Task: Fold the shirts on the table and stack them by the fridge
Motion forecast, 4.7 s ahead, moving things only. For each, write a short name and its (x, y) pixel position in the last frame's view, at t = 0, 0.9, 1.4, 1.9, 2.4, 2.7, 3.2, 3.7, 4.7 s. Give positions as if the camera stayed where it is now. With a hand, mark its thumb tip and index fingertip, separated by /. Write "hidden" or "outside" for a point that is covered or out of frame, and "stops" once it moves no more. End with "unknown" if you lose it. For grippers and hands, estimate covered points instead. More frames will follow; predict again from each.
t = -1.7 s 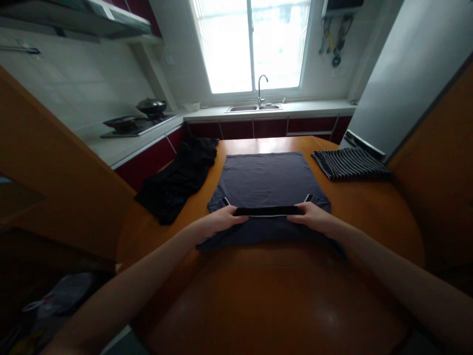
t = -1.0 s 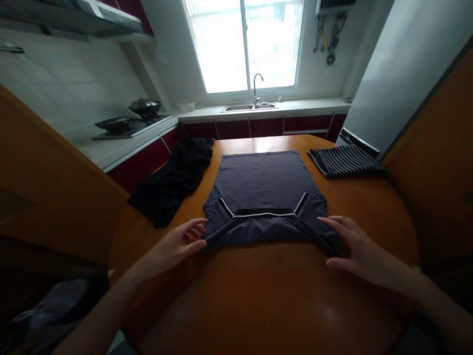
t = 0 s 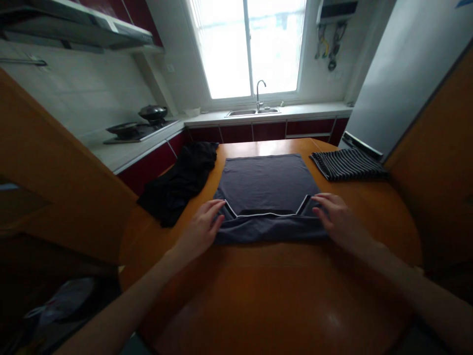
grey-blue polo shirt: (267, 197) (267, 198) (267, 198) (267, 196) (266, 199) (266, 197) (268, 198) (268, 216) (267, 218)
left hand: (226, 218)/(229, 206) (258, 251)/(269, 229) (266, 261)/(273, 228) (267, 228)/(273, 211) (273, 252)/(281, 228) (275, 251)/(283, 227) (250, 218)/(248, 213) (242, 277)/(248, 284) (266, 295)/(276, 251)
right hand: (314, 211)/(309, 202) (290, 237)/(283, 215) (276, 253)/(268, 225) (283, 212)/(281, 199) (283, 218)/(281, 206) (287, 213)/(288, 207) (289, 216)/(290, 210) (317, 271)/(304, 275) (286, 291)/(272, 248)

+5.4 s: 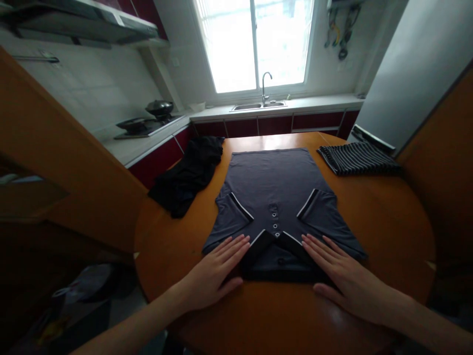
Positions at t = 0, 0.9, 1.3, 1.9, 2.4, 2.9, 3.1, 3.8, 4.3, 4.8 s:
grey-blue polo shirt: (275, 212) (274, 212) (275, 211) (274, 211) (272, 196) (271, 193) stops
left hand: (240, 281)/(253, 248) (233, 290)/(251, 257) (237, 284)/(253, 255) (242, 271)/(256, 265) (242, 231)/(244, 234) (250, 207)/(247, 209) (251, 206)/(247, 207) (214, 230)/(216, 223) (216, 218)/(214, 216) (275, 252)/(283, 221)
right hand: (315, 281)/(302, 243) (348, 276)/(332, 253) (330, 284)/(310, 256) (324, 268)/(303, 260) (312, 227)/(305, 227) (294, 203)/(297, 208) (295, 205)/(297, 206) (335, 218)/(332, 213) (340, 210)/(338, 208) (285, 244)/(275, 216)

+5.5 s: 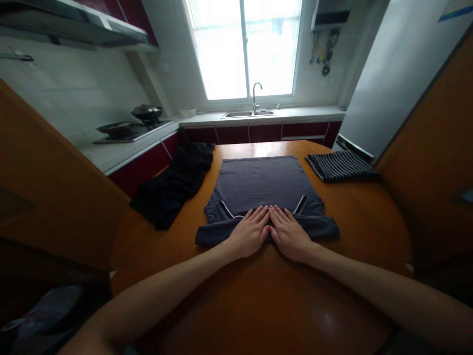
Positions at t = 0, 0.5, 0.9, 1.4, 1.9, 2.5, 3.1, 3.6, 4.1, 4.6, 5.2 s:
left hand: (270, 227)/(274, 211) (267, 232)/(266, 212) (226, 234)/(225, 214) (245, 209)/(239, 214) (244, 210)/(242, 206) (263, 241)/(273, 230) (257, 246)/(269, 234) (260, 258)/(273, 241) (268, 234)/(270, 231) (269, 232)/(270, 230) (271, 235)/(272, 232)
right hand: (270, 227)/(267, 210) (293, 224)/(290, 206) (309, 222)/(307, 206) (283, 203)/(288, 208) (284, 204)/(284, 202) (273, 234)/(272, 233) (278, 239)/(276, 239) (272, 250)/(264, 223) (275, 235)/(266, 223) (273, 228)/(271, 231) (274, 231)/(272, 234)

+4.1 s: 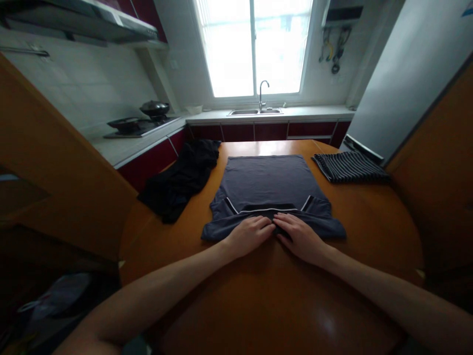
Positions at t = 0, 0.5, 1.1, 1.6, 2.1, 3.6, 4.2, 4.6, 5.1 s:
grey-blue polo shirt: (270, 197) (269, 197) (270, 197) (269, 198) (269, 197) (271, 218) (271, 214) (270, 206) (270, 206)
left hand: (273, 233)/(275, 230) (274, 231)/(275, 229) (277, 234)/(277, 231) (275, 234)/(277, 231) (277, 236)/(279, 235) (239, 281)/(255, 276) (243, 275)/(266, 257) (252, 247)/(250, 252) (247, 236)/(244, 242)
right hand: (280, 234)/(271, 221) (278, 227)/(276, 230) (279, 230)/(277, 233) (279, 232)/(277, 233) (280, 229)/(277, 232) (318, 277)/(307, 279) (305, 273)/(289, 263) (296, 238)/(293, 242) (297, 234)/(296, 235)

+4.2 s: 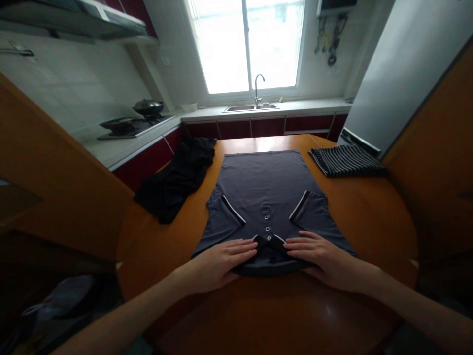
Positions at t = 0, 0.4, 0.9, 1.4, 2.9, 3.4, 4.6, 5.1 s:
left hand: (240, 272)/(262, 254) (249, 244)/(247, 249) (244, 233)/(241, 240) (283, 268)/(282, 234) (204, 263)/(202, 258) (200, 256)/(195, 260) (236, 272)/(242, 239) (265, 259)/(271, 231)
right hand: (301, 268)/(285, 258) (292, 234)/(290, 237) (293, 229)/(292, 231) (282, 251)/(271, 229) (343, 252)/(341, 250) (343, 246)/(345, 248) (295, 260)/(287, 231) (282, 255)/(273, 229)

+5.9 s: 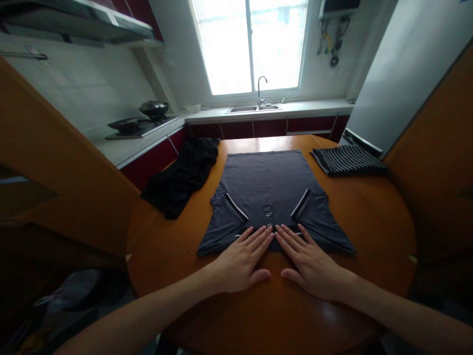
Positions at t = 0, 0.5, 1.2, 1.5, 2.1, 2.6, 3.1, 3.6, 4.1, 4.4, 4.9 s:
grey-blue polo shirt: (269, 203) (268, 202) (269, 204) (269, 202) (268, 192) (267, 180) stops
left hand: (270, 275)/(278, 237) (258, 269)/(264, 236) (195, 257)/(212, 246) (200, 253)/(211, 246) (199, 216)/(202, 213) (218, 181)/(218, 181) (224, 173)/(221, 174) (228, 172)/(224, 173) (262, 173)/(261, 172) (261, 172)/(258, 175) (269, 179)/(270, 169)
right hand: (285, 268)/(274, 235) (293, 262)/(283, 233) (353, 251)/(333, 238) (352, 248)/(339, 239) (346, 212)/(342, 212) (316, 174)/(318, 178) (312, 167)/(312, 169) (307, 168)/(308, 171) (270, 169)/(269, 168) (269, 171)/(270, 173) (269, 177)/(267, 167)

